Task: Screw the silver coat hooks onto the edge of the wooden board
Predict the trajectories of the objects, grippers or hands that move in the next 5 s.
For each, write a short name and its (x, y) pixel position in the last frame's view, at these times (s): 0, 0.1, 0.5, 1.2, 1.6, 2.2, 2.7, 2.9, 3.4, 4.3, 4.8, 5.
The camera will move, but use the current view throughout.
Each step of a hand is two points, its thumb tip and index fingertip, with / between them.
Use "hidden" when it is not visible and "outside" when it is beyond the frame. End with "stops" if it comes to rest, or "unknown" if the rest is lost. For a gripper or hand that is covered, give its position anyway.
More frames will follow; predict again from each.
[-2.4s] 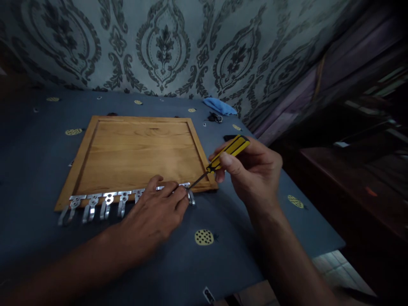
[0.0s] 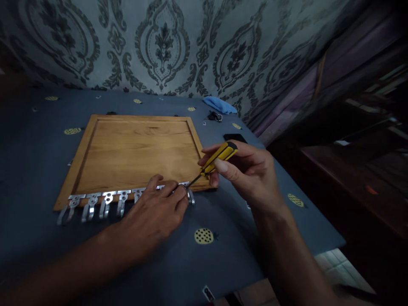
yellow and black screwdriver: (212, 164) (212, 163) (223, 158) (213, 163) (212, 164) (212, 164) (211, 163) (235, 155) (215, 161) (211, 163) stops
right hand: (207, 162)/(205, 157) (206, 160)/(205, 156) (221, 150)/(224, 155) (207, 161)/(209, 159) (204, 165)/(212, 163) (205, 165)/(208, 160) (201, 162)/(208, 160) (234, 143)/(231, 148) (211, 152)/(218, 158) (201, 162)/(212, 163) (203, 163)/(211, 165) (206, 162)/(204, 153)

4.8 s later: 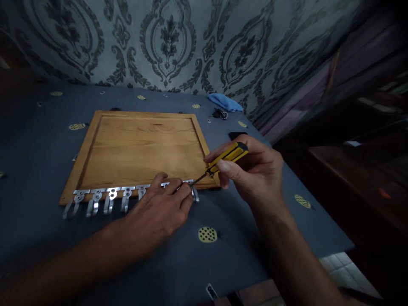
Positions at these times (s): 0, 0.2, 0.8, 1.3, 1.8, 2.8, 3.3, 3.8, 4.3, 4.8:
yellow and black screwdriver: (219, 162) (219, 160) (231, 157) (221, 159) (220, 164) (221, 164) (217, 161) (217, 163) (219, 162) (220, 165)
right hand: (212, 160)/(219, 163) (215, 159)/(211, 151) (229, 151)/(229, 151) (210, 155)/(219, 158) (209, 165)/(209, 161) (207, 165)/(217, 163) (201, 166)/(217, 166) (210, 165)/(207, 160) (204, 162)/(212, 159) (198, 167)/(218, 171)

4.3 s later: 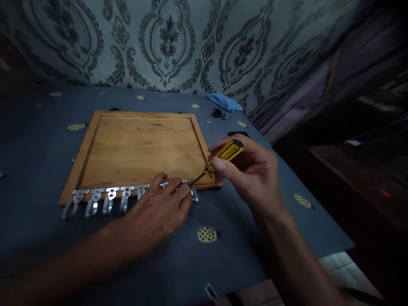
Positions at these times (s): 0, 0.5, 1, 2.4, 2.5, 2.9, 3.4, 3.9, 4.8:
yellow and black screwdriver: (217, 162) (218, 164) (224, 157) (216, 162) (216, 162) (217, 163) (217, 163) (227, 160) (216, 163)
right hand: (202, 162)/(211, 158) (196, 166)/(217, 170) (216, 147)/(223, 160) (198, 164)/(209, 164) (198, 163)/(209, 165) (197, 158)/(216, 166) (208, 163)/(209, 159) (226, 149)/(223, 151) (207, 161)/(208, 163)

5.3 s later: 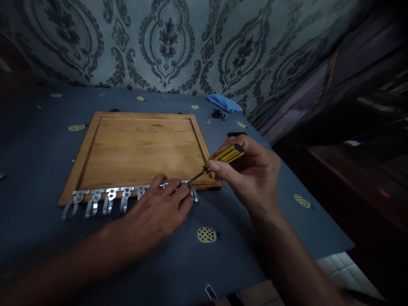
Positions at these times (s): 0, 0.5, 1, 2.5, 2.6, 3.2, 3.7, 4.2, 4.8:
yellow and black screwdriver: (216, 162) (213, 161) (214, 160) (214, 160) (216, 162) (221, 160) (218, 160) (217, 162) (228, 155)
right hand: (198, 161)/(219, 167) (205, 160)/(208, 160) (206, 160)/(207, 154) (209, 159)/(209, 153) (206, 161)/(216, 160) (210, 150)/(224, 155) (206, 157)/(213, 156) (210, 160)/(213, 154) (224, 146)/(230, 150)

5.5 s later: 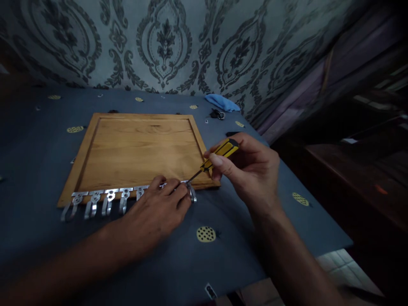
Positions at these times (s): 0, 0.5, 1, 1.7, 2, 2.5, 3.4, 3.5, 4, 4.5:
right hand: (203, 155)/(214, 156) (205, 159)/(211, 156) (201, 158)/(215, 155) (201, 156)/(221, 155) (202, 157)/(215, 153) (203, 162)/(214, 160) (206, 159)/(207, 156) (206, 161)/(212, 160) (210, 162)/(219, 159) (226, 146)/(230, 147)

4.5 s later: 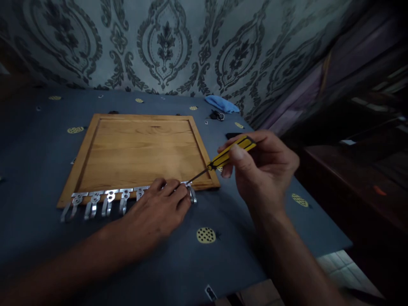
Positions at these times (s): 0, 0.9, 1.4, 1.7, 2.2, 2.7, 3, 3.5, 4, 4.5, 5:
yellow and black screwdriver: (222, 158) (215, 162) (213, 163) (215, 163) (222, 157) (213, 153) (212, 153) (214, 154) (211, 152) stops
left hand: (181, 207)/(188, 196) (181, 206)/(188, 196) (181, 208)/(189, 198) (182, 210)/(189, 198) (236, 153)/(244, 162) (223, 153)/(230, 161) (220, 154)/(228, 159) (224, 151)/(231, 150) (217, 151)/(225, 148) (208, 154)/(224, 144) (202, 149)/(230, 141)
right hand: (227, 147)/(231, 148) (206, 163)/(215, 155) (200, 165)/(217, 159) (201, 164)/(218, 158) (204, 159)/(216, 163) (190, 206)/(193, 161) (188, 206)/(189, 167) (186, 205)/(188, 170) (187, 203)/(187, 170) (188, 203)/(188, 170) (188, 204)/(189, 166)

